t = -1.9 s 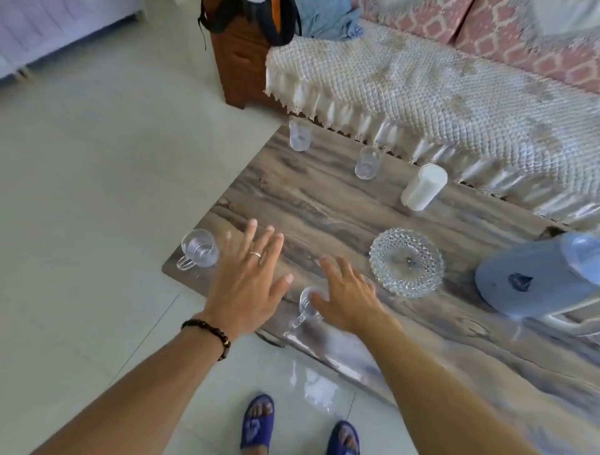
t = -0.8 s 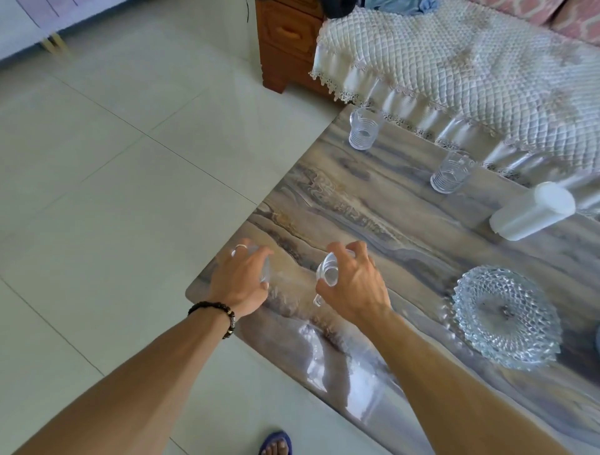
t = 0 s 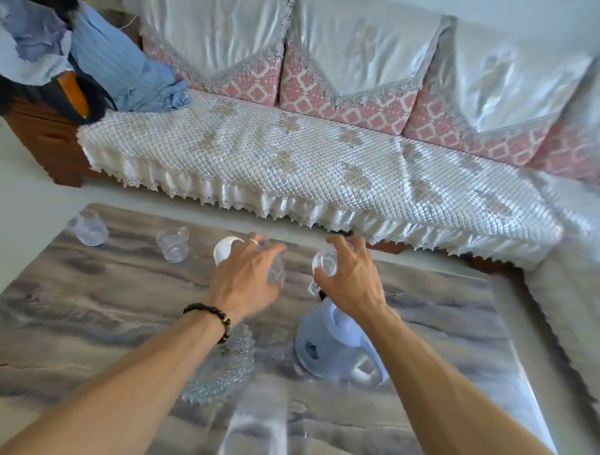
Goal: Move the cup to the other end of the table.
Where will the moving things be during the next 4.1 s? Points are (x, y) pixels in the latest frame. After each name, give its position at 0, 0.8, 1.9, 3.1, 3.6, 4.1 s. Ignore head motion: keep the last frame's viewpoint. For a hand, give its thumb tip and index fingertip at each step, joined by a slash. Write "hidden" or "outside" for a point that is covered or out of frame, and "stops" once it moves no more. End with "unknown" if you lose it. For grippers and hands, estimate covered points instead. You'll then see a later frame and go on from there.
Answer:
clear glass cup with handle: (271, 269) (466, 310) hidden hidden hidden (443, 327)
clear glass cup with handle: (326, 265) (509, 324) (531, 336) stops
clear glass cup with handle: (173, 244) (173, 244) (173, 244) (173, 244) (217, 222) (398, 229)
tall white cup: (227, 251) (227, 251) (227, 251) (221, 239) (247, 225) (441, 233)
left hand: (280, 278)/(284, 243) (477, 317)/(481, 299) (460, 289)/(451, 262) (191, 250)/(190, 220) (222, 234)/(226, 212) (395, 241)/(403, 216)
right hand: (317, 267)/(328, 238) (495, 331)/(505, 314) (481, 278)/(481, 263) (222, 241)/(221, 227) (250, 226)/(249, 211) (437, 238)/(435, 220)

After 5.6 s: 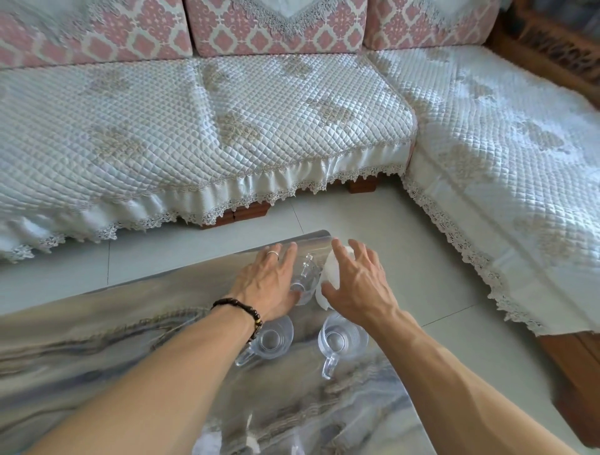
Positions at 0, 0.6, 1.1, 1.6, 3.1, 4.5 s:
clear glass cup with handle: (306, 275) (321, 266) stops
tall white cup: (333, 275) (355, 271) stops
clear glass cup with handle: outside outside outside outside outside (247, 282)
left hand: (304, 286)/(294, 237) outside unknown
right hand: (322, 279)/(336, 233) outside unknown

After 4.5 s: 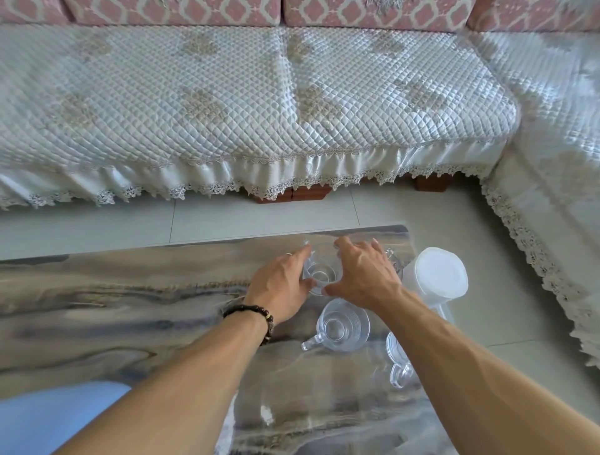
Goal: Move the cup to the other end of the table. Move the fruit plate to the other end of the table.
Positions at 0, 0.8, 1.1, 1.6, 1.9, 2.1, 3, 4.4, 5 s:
cut-glass fruit plate: outside outside outside outside outside outside outside (210, 299) hidden
left hand: (317, 271)/(312, 236) (215, 265)/(208, 212) outside outside outside outside outside (167, 283)/(152, 236) unknown
right hand: (317, 289)/(337, 245) (245, 252)/(260, 200) outside outside outside outside (7, 259)/outside (233, 279)/(248, 238) unknown

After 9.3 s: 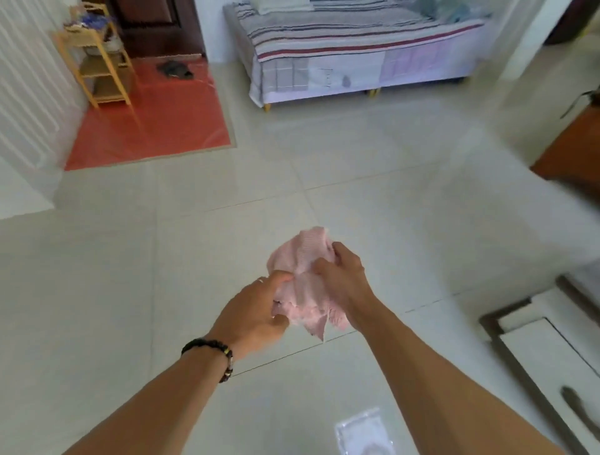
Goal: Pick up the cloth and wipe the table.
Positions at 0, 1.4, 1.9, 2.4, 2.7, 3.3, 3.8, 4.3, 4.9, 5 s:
pink cloth: (307, 280) outside outside outside outside outside outside outside outside outside
left hand: (283, 310)/(298, 276) outside outside/(585, 274) outside/(585, 283) outside/(584, 284) outside outside outside outside outside
right hand: (321, 269)/(322, 269) outside outside outside outside/(599, 278) outside outside outside outside outside

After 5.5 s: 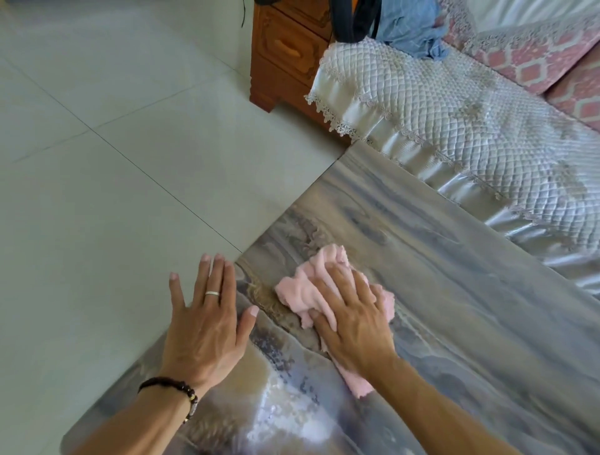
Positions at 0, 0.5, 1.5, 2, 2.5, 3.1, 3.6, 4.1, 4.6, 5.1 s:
pink cloth: (335, 300) (337, 241) (359, 247) (359, 208) (359, 175) (380, 200) (371, 155) (377, 166) (438, 212) (431, 199)
left hand: (250, 306)/(221, 273) (286, 247)/(262, 225) (290, 244)/(264, 220) (315, 204)/(288, 188) (315, 203)/(287, 186) (330, 176)/(310, 162) (333, 175)/(311, 166) (342, 182)/(334, 167) (350, 188)/(348, 176) (350, 192)/(346, 181)
right hand: (315, 309)/(315, 277) (314, 237)/(315, 218) (339, 251)/(340, 228) (339, 202)/(341, 185) (339, 170)/(342, 158) (362, 196)/(366, 184) (354, 145)/(359, 134) (358, 160)/(362, 147) (424, 202)/(435, 189) (410, 188)/(419, 182)

